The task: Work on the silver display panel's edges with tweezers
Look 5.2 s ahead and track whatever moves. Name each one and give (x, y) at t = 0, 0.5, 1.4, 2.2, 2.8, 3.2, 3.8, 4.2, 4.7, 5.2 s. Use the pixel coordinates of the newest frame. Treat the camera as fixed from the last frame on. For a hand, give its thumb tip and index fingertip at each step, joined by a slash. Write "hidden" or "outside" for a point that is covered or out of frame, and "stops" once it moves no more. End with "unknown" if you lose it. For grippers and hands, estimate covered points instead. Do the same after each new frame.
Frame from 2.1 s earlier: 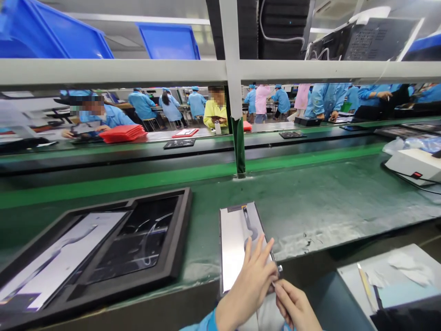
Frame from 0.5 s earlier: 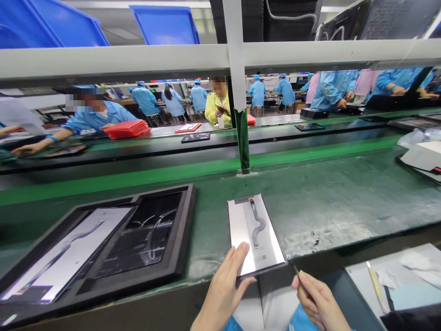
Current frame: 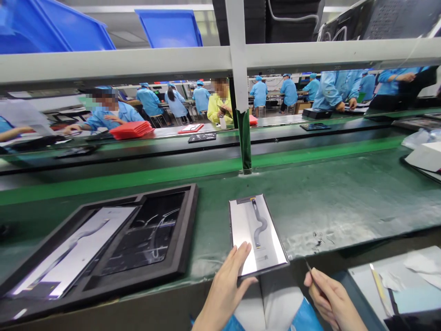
metal tweezers: (314, 278) (327, 273) (346, 263) (345, 261) (285, 258) (273, 283) (274, 287) (273, 290) (274, 289) (280, 288)
left hand: (249, 273)/(248, 246) (249, 274)/(248, 246) (249, 274)/(249, 246) (251, 275)/(254, 252) (253, 262)/(260, 270) (259, 259)/(263, 268) (262, 260)/(267, 268) (254, 272)/(262, 280) (250, 287)/(247, 256) (245, 281)/(247, 258)
right hand: (313, 267)/(305, 286) (326, 261)/(317, 280) (343, 253)/(337, 270) (343, 251)/(334, 267) (287, 254)/(286, 261) (272, 278)/(272, 293) (273, 280)/(267, 293) (274, 279)/(268, 293) (275, 279)/(266, 296) (279, 277)/(276, 296)

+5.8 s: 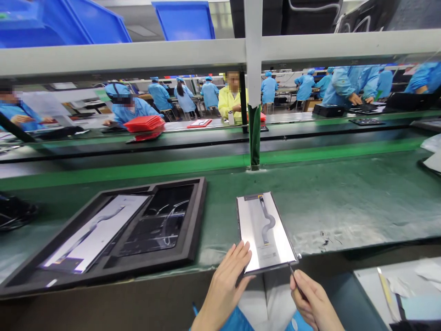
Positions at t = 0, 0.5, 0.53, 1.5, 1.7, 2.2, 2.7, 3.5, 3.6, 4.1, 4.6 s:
metal tweezers: (296, 279) (306, 272) (306, 272) (324, 266) (327, 266) (335, 264) (344, 261) (363, 257) (353, 257) (280, 248) (266, 283)
left hand: (248, 271)/(253, 251) (247, 271)/(253, 252) (247, 271)/(253, 252) (247, 271)/(253, 253) (247, 271)/(253, 252) (246, 270)/(253, 251) (247, 271)/(253, 251) (248, 272)/(253, 252) (253, 277)/(254, 253) (249, 266)/(252, 274) (253, 258)/(256, 266)
right hand: (295, 271)/(291, 289) (306, 265)/(302, 285) (306, 264)/(302, 285) (323, 256)/(317, 278) (326, 255)/(320, 276) (332, 251)/(326, 273) (341, 247)/(336, 268) (357, 245)/(351, 263) (349, 245)/(342, 264) (280, 246)/(281, 258) (263, 281)/(266, 292)

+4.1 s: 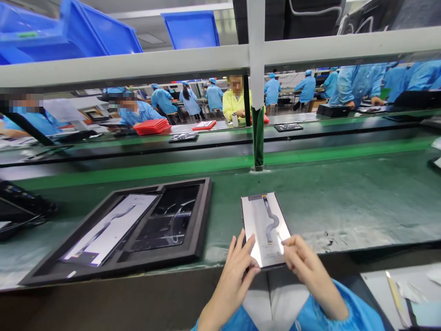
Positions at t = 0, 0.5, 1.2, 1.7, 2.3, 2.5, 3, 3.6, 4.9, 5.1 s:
metal tweezers: (284, 246) (270, 281) (268, 281) (270, 283) (270, 283) (273, 282) (285, 280) (300, 274) (329, 268) (336, 268)
left hand: (253, 264)/(256, 272) (257, 256)/(260, 264) (253, 256)/(255, 265) (259, 260)/(264, 267) (250, 272)/(255, 256) (250, 271)/(256, 256) (244, 269)/(255, 255) stops
right hand: (283, 244)/(285, 256) (267, 278)/(270, 290) (269, 276)/(264, 287) (271, 275)/(264, 286) (273, 276)/(265, 293) (276, 274)/(268, 293) (286, 271)/(279, 292) (302, 266)/(292, 284) (329, 258)/(321, 275) (335, 258)/(326, 272)

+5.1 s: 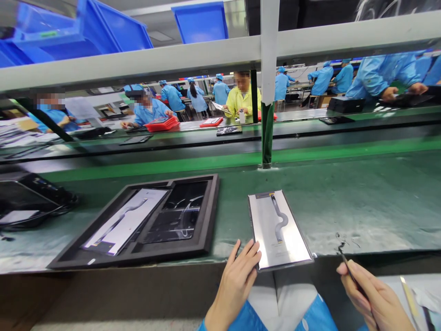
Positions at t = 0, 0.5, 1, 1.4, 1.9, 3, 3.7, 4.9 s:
metal tweezers: (349, 270) (325, 272) (274, 276) (267, 281) (268, 281) (276, 285) (327, 280) (334, 274)
left hand: (249, 264)/(262, 254) (265, 277)/(263, 259) (248, 273)/(253, 281) (253, 259)/(256, 267) (257, 263)/(262, 274) (259, 258)/(275, 229) (281, 259)/(280, 241) (289, 257)/(289, 240)
right hand: (349, 260)/(337, 274) (328, 261)/(317, 280) (274, 273)/(274, 279) (269, 279)/(266, 289) (268, 279)/(270, 297) (280, 285)/(274, 295) (326, 279)/(323, 288) (338, 267)/(327, 282)

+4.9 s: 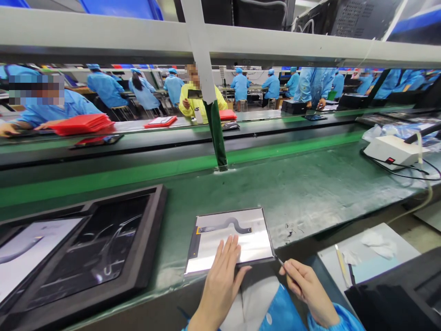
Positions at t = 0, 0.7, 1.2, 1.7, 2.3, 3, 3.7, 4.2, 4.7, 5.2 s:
metal tweezers: (284, 267) (289, 271) (291, 268) (300, 268) (310, 266) (325, 263) (340, 261) (317, 266) (273, 264) (271, 264)
left hand: (244, 263)/(243, 246) (244, 263)/(243, 245) (244, 263)/(243, 245) (243, 263)/(243, 246) (243, 264)/(242, 246) (243, 263)/(242, 246) (243, 263)/(242, 245) (253, 267)/(250, 248) (257, 252)/(261, 260) (253, 259)/(260, 265)
right hand: (285, 259)/(280, 276) (290, 260)/(285, 278) (293, 261)/(287, 278) (300, 260)/(292, 275) (312, 258)/(304, 273) (325, 254)/(318, 269) (338, 250)/(331, 265) (318, 256)/(310, 270) (275, 262)/(275, 271) (272, 266)/(270, 276)

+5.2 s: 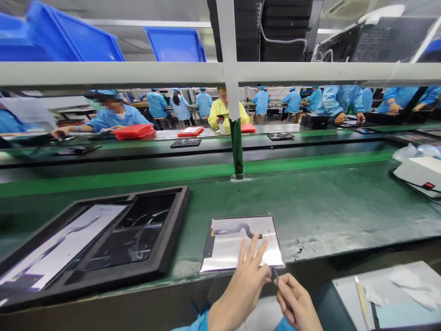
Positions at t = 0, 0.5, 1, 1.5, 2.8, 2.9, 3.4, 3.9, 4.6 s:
metal tweezers: (278, 278) (278, 277) (277, 281) (284, 279) (303, 263) (305, 262) (309, 257) (316, 259) (309, 253)
left hand: (261, 268)/(267, 276) (263, 263)/(268, 269) (249, 258)/(253, 245) (237, 271)/(239, 245) (284, 247)/(285, 251) (294, 245)/(295, 246) (299, 234)/(304, 241) (292, 215)/(293, 223) (301, 233)/(301, 242)
right hand: (279, 279)/(276, 290) (280, 278)/(277, 289) (280, 281)/(275, 292) (287, 277)/(278, 290) (302, 264)/(299, 272) (302, 264)/(300, 274) (314, 260)/(307, 271) (319, 262)/(314, 274) (310, 250)/(308, 256)

